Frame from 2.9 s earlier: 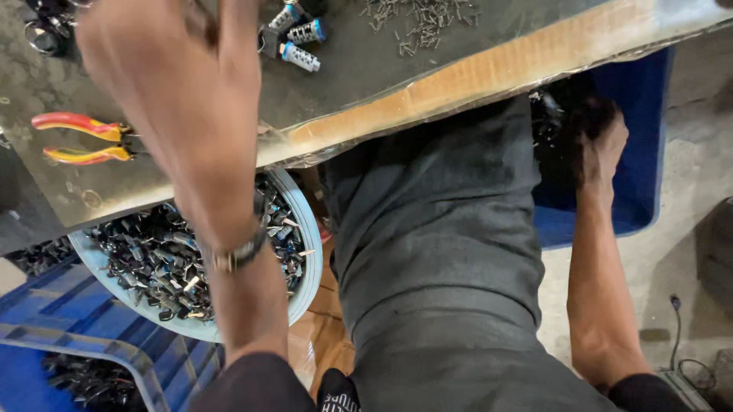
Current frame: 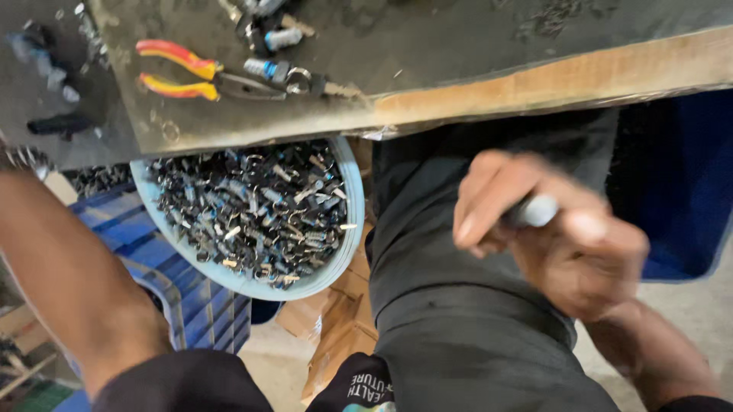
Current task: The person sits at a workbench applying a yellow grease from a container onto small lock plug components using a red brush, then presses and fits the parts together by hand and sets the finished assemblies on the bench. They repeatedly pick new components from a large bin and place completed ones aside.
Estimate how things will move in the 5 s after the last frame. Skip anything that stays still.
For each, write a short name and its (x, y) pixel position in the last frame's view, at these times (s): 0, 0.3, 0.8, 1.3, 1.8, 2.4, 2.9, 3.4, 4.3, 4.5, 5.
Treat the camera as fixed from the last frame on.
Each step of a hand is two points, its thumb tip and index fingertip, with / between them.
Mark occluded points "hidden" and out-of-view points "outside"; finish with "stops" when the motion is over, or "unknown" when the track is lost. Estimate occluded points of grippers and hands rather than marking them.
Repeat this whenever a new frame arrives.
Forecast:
grey lock plug with keys: (531, 212) (481, 211) (472, 195) (499, 180) (497, 189) (518, 179) (509, 189) (509, 189) (498, 195) (496, 183) (507, 171)
left hand: (76, 19)/(73, 7) (207, 81)/(203, 64) (372, 33)/(368, 9) (405, 133)/(395, 93) (448, 187)/(449, 175) (478, 186)/(482, 173) (487, 188)/(491, 175) (498, 190)/(493, 180) (476, 90)/(478, 42) (462, 109)/(448, 51) (438, 130)/(439, 113)
right hand: (572, 212)/(487, 229) (482, 222)/(461, 219) (476, 205)/(461, 192) (505, 184)/(480, 179) (500, 202)/(502, 178) (540, 179)/(508, 169) (532, 189)/(503, 183) (526, 190)/(520, 176) (508, 200)/(493, 188) (508, 191)/(493, 177) (517, 180)/(503, 170)

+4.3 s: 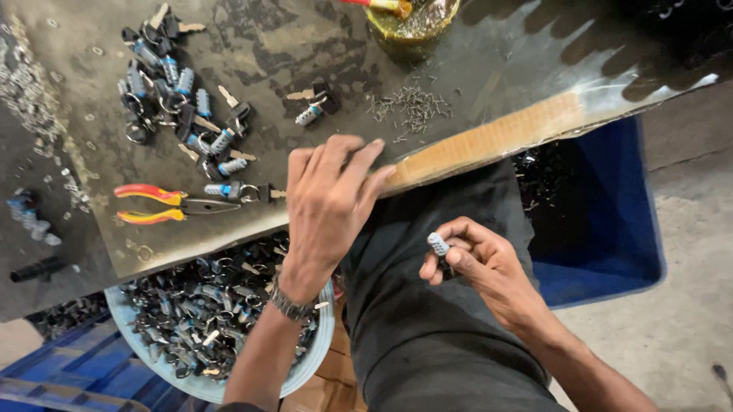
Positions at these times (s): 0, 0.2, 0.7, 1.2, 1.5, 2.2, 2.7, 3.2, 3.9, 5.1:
grey lock plug with keys: (440, 247) (435, 237) (439, 226) (464, 222) (527, 205) (483, 215) (476, 227) (469, 236) stops
left hand: (391, 171)/(380, 140) (385, 187)/(361, 149) (371, 206)/(367, 194) (390, 235)/(386, 225) (400, 226)/(401, 216) (415, 232)/(420, 215) (433, 240)/(428, 234) (448, 235)/(445, 230) (448, 238)/(447, 235) (449, 236)/(449, 240)
right hand: (448, 249)/(435, 242) (445, 242)/(433, 233) (447, 232)/(437, 225) (475, 223)/(464, 222) (537, 208)/(524, 207) (489, 210)/(479, 207) (486, 227)/(475, 225) (478, 239)/(468, 239) (474, 243)/(474, 235) (472, 242)/(468, 238)

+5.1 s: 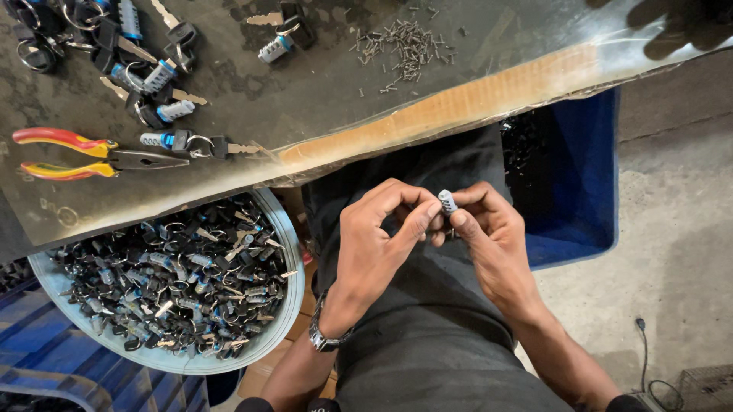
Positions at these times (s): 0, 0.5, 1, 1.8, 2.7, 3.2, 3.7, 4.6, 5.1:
grey lock plug with keys: (448, 206) (441, 201) (430, 203) (434, 185) (428, 196) (428, 191) (524, 179) hidden hidden
grey lock plug with keys: (277, 47) (277, 47) (277, 47) (277, 47) (277, 47) (277, 47) (307, 106) (360, 211) (435, 203)
red grease brush: hidden hidden hidden outside (310, 212) (309, 205) (213, 41) outside outside
left hand: (432, 204)/(431, 208) (354, 152)/(346, 147) (278, 60)/(233, 8) outside (314, 210)/(319, 201) (321, 203)/(327, 194) (267, 9)/(256, 9) (349, 205)/(338, 180) (357, 170)/(332, 118)
right hand: (453, 211)/(449, 205) (457, 200)/(435, 202) (443, 206)/(428, 206) (449, 189)/(436, 188) (445, 194)/(433, 196) (445, 193)/(436, 195) (532, 187)/(526, 182) (373, 229)/(376, 192) (443, 203)/(416, 208)

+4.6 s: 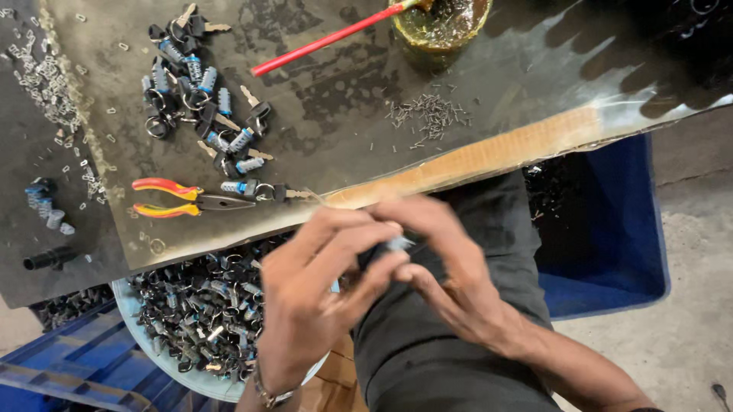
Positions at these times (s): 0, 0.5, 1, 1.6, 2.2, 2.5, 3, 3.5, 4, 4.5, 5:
grey lock plug with keys: (393, 246) (462, 242) (445, 245) (448, 252) (452, 252) (462, 246) (474, 230) (469, 220) (465, 230) (466, 226) hidden
red grease brush: (341, 34) (341, 34) (341, 34) (341, 34) (341, 34) (341, 34) (322, 62) (309, 112) (367, 241) (347, 230) (331, 17)
left hand: (384, 241)/(375, 220) (390, 212)/(370, 168) (410, 254)/(399, 247) (432, 258)/(426, 251) (439, 255)/(431, 247) (394, 178)/(375, 149) (312, 49)/(311, 46) (302, 103)/(304, 101) (345, 244)/(349, 239) (331, 233)/(331, 223) (336, 102)/(315, 84)
right hand: (404, 263)/(407, 231) (470, 243)/(445, 247) (464, 247)/(445, 240) (451, 268)/(460, 251) (453, 269)/(461, 254) (462, 259)/(473, 244) (472, 243)/(485, 232) (471, 234)/(478, 219) (472, 236)/(473, 228) (475, 236)/(476, 226) (587, 200)/(609, 183)

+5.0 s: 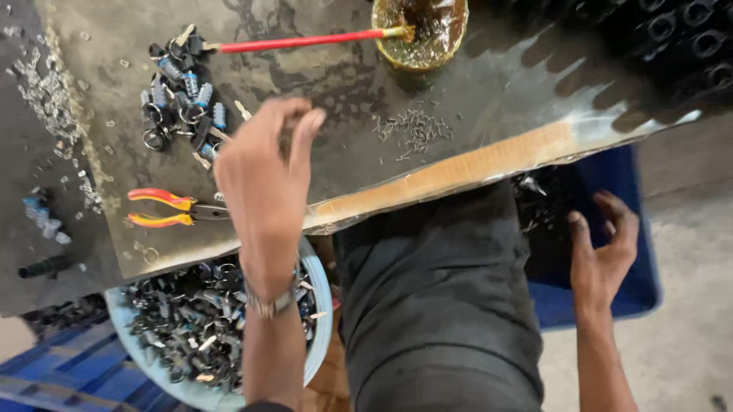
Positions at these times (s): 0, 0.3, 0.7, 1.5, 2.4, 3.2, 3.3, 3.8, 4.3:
grey lock plug with keys: (232, 198) (232, 198) (232, 198) (232, 198) (232, 198) (325, 227) (365, 238) (406, 246) (419, 245)
left hand: (325, 116)/(306, 99) (388, 194)/(377, 161) (387, 215)/(383, 206) (391, 238)/(382, 229) (271, 239)/(268, 241) (306, 252)/(297, 249) (334, 257)/(322, 251) (390, 255)/(377, 247) (409, 254)/(394, 240)
right hand: (573, 211)/(594, 194) (517, 221)/(528, 203) (436, 254)/(429, 244) (415, 228)/(412, 224) (347, 173)/(350, 155) (345, 235)/(351, 209) (375, 253)/(388, 223) (412, 268)/(429, 244) (421, 264)/(440, 247)

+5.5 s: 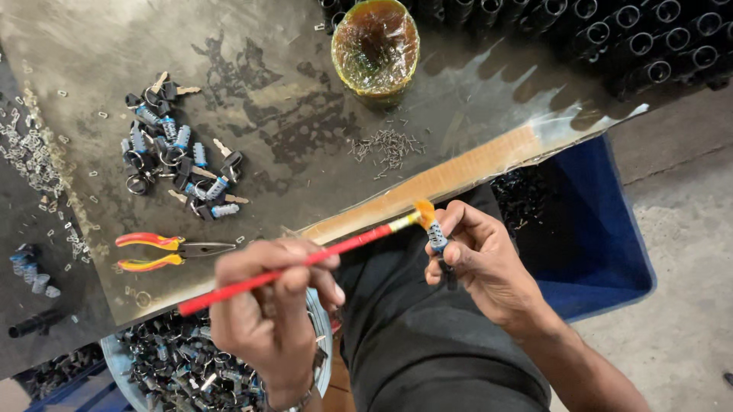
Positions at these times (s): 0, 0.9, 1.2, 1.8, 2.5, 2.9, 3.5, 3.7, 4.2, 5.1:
grey lock plug with keys: (438, 238) (437, 241) (523, 209) hidden hidden hidden hidden hidden hidden hidden
red grease brush: (309, 260) (321, 248) (247, 128) (285, 86) stops
left hand: (291, 261)/(286, 250) (307, 250)/(304, 244) (263, 123)/(260, 119) (346, 249)/(344, 246) (416, 230)/(423, 213) (413, 234)/(418, 219) (384, 242)/(382, 230) (382, 249)/(381, 236) (385, 246)/(386, 233) (410, 240)/(407, 222)
right hand: (450, 250)/(448, 237) (445, 255)/(449, 241) (519, 221)/(531, 212) (450, 225)/(448, 212) (422, 215)/(420, 190) (386, 181)/(382, 144) (405, 158)/(405, 128) (394, 159)/(393, 131) (371, 160)/(370, 139) (434, 271)/(424, 245)

